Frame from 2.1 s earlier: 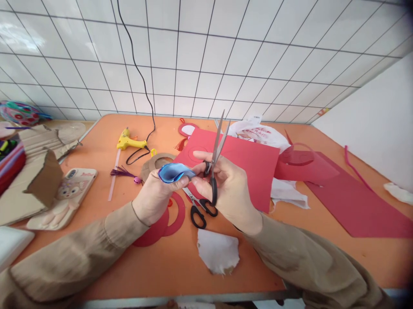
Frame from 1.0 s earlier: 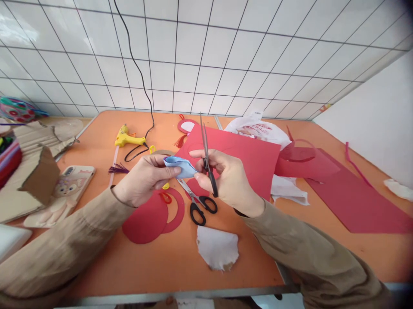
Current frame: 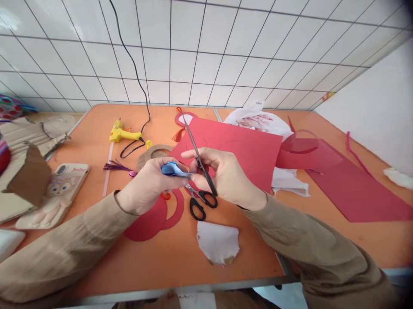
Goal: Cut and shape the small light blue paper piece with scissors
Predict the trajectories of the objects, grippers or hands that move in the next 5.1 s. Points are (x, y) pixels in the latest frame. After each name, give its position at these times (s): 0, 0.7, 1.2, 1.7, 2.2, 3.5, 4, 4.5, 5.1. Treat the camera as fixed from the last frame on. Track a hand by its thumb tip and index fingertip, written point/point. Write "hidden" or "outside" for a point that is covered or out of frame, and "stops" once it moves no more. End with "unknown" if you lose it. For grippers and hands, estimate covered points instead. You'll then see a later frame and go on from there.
folded light blue paper piece with dark blue layers: (175, 170) (176, 170) (172, 179) (169, 194) (173, 192) (173, 201) (167, 193) (168, 194) (175, 203)
black-handled scissors: (199, 160) (207, 154) (200, 160) (192, 174) (201, 169) (210, 174) hidden hidden (195, 201)
left hand: (193, 180)/(184, 173) (192, 172)/(176, 182) (188, 183)/(179, 188) (183, 197)/(176, 203) (188, 198)/(179, 200) (187, 207)/(178, 208) (182, 200)/(174, 204) (183, 200)/(178, 200) (194, 214)/(188, 212)
right hand: (195, 177)/(181, 162) (190, 177)/(184, 158) (186, 186)/(179, 165) (184, 202)/(175, 182) (187, 193)/(182, 175) (194, 197)/(189, 185) unknown

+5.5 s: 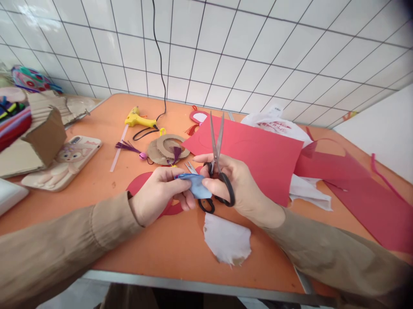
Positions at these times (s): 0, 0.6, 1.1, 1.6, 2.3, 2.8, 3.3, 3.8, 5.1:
folded light blue paper piece with dark blue layers: (196, 184) (191, 179) (190, 178) (190, 180) (196, 185) (199, 181) (200, 176) (195, 186) (191, 186)
black-handled scissors: (216, 160) (206, 172) (209, 161) (224, 154) (214, 166) (216, 164) (216, 162) (205, 175) (216, 155)
left hand: (200, 184)/(197, 194) (198, 178)/(193, 188) (200, 183)/(196, 186) (196, 183)/(195, 188) (191, 189)/(201, 189) (188, 189)/(204, 183) (193, 162)/(195, 180) (202, 186)/(196, 191) (205, 204)/(192, 204)
right hand: (202, 182)/(195, 163) (198, 189)/(187, 164) (198, 187)/(190, 168) (207, 173)/(201, 150) (198, 190)/(197, 168) (200, 194)/(195, 166) (205, 188)/(191, 151) (203, 197)/(183, 155) (203, 184)/(190, 151)

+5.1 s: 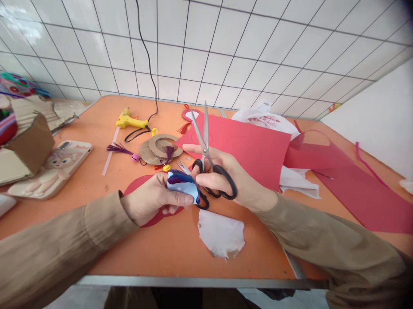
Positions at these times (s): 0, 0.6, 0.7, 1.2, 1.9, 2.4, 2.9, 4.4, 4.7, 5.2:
folded light blue paper piece with dark blue layers: (183, 185) (170, 173) (169, 174) (168, 188) (173, 175) (178, 176) (175, 174) (177, 198) (179, 198) (174, 179)
black-handled scissors: (206, 153) (211, 177) (216, 168) (208, 165) (202, 164) (201, 155) (203, 162) (204, 168) (204, 168) (204, 161)
left hand: (197, 201)/(185, 202) (189, 184)/(182, 193) (188, 184)/(179, 195) (191, 192)/(192, 196) (195, 183)/(184, 191) (194, 180)/(189, 190) (192, 177)/(185, 188) (190, 194)/(201, 184) (196, 196)/(204, 189) (190, 180)/(186, 195)
right hand: (194, 181)/(180, 150) (195, 192)/(188, 150) (197, 185)/(188, 150) (192, 191)/(184, 165) (189, 188)/(183, 154) (194, 182)/(182, 165) (191, 184)/(186, 163) (197, 192)/(186, 173) (203, 192)/(187, 177) (203, 190)/(189, 173)

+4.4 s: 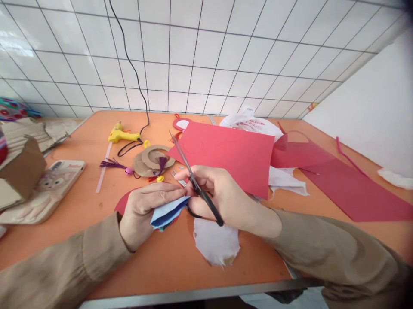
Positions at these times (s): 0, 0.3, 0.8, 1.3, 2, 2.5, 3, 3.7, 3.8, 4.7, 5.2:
folded light blue paper piece with dark blue layers: (169, 211) (171, 211) (166, 192) (169, 193) (168, 188) (154, 174) (158, 140) (167, 141) stops
black-handled scissors: (193, 179) (194, 178) (193, 172) (191, 179) (192, 173) (191, 170) (190, 164) (188, 156) stops
left hand: (182, 206)/(190, 195) (187, 207)/(193, 200) (181, 191)/(179, 206) (187, 191)/(179, 209) (181, 190)/(181, 199) (170, 173)/(167, 180) (176, 136)/(174, 142) (181, 138)/(179, 146) (181, 139)/(179, 147) (180, 140)/(178, 147) (179, 142)/(178, 148)
right hand: (188, 203)/(176, 185) (194, 202)/(178, 188) (194, 200)/(180, 185) (184, 198)/(175, 180) (187, 197)/(179, 181) (181, 190)/(177, 181) (181, 178)/(169, 167) (181, 158)/(183, 171) (180, 157)/(186, 172) (179, 158)/(190, 175) (177, 159)/(190, 177)

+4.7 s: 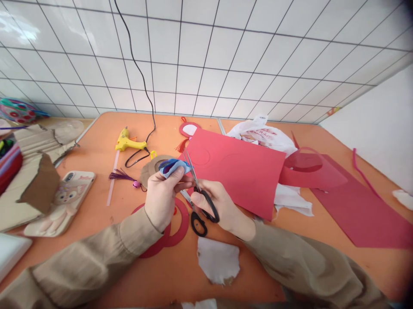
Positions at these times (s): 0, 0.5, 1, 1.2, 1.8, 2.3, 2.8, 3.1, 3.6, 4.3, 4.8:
folded light blue paper piece with dark blue layers: (175, 167) (174, 167) (173, 167) (173, 166) (174, 166) (173, 166) (176, 169) (183, 176) (186, 184) (187, 178) (178, 170)
black-handled scissors: (197, 184) (195, 184) (196, 184) (196, 185) (195, 186) (194, 186) (222, 171) (223, 170) (226, 176) (197, 184) (196, 176)
left hand: (189, 166)/(186, 170) (188, 167)/(186, 170) (186, 167)/(184, 170) (187, 166)/(184, 170) (188, 166)/(186, 171) (186, 166)/(185, 171) (187, 167)/(186, 167) (193, 176)/(199, 173) (202, 182)/(202, 190) (202, 181)/(197, 182) (192, 169)/(188, 172)
right hand: (188, 192)/(198, 201) (186, 192)/(197, 203) (186, 192)/(195, 202) (187, 193)/(198, 203) (185, 196)/(194, 203) (184, 196)/(192, 203) (194, 187)/(199, 167) (194, 182)/(202, 156) (203, 182)/(206, 154) (186, 196)/(191, 175) (193, 188)/(197, 177)

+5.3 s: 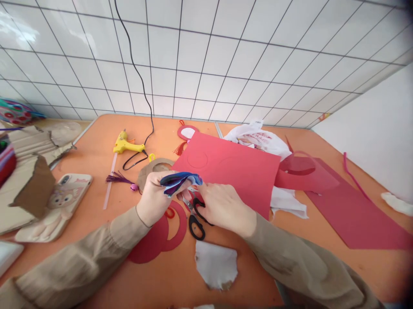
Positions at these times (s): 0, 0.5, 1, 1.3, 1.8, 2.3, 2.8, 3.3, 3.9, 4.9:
folded light blue paper piece with dark blue layers: (180, 181) (185, 188) (184, 195) (184, 193) (184, 192) (188, 192) (191, 192) (201, 184) (203, 180) (202, 179)
black-handled scissors: (192, 197) (203, 197) (203, 197) (203, 197) (203, 197) (203, 197) (203, 197) (203, 197) (203, 197) hidden
left hand: (197, 182)/(195, 189) (205, 190)/(201, 192) (204, 195)/(206, 192) (207, 194)/(203, 194) (205, 192)/(199, 202) (201, 195)/(196, 202) (211, 198)/(198, 207) (211, 206)/(203, 194) (207, 188)/(195, 200) (205, 187)/(192, 200)
right hand: (202, 201)/(200, 196) (208, 185)/(201, 180) (202, 193)/(197, 198) (204, 193)/(197, 200) (204, 196)/(197, 200) (203, 195)/(197, 201) (193, 195)/(189, 184) (202, 177)/(212, 189) (202, 174)/(211, 186) (193, 191)/(195, 190)

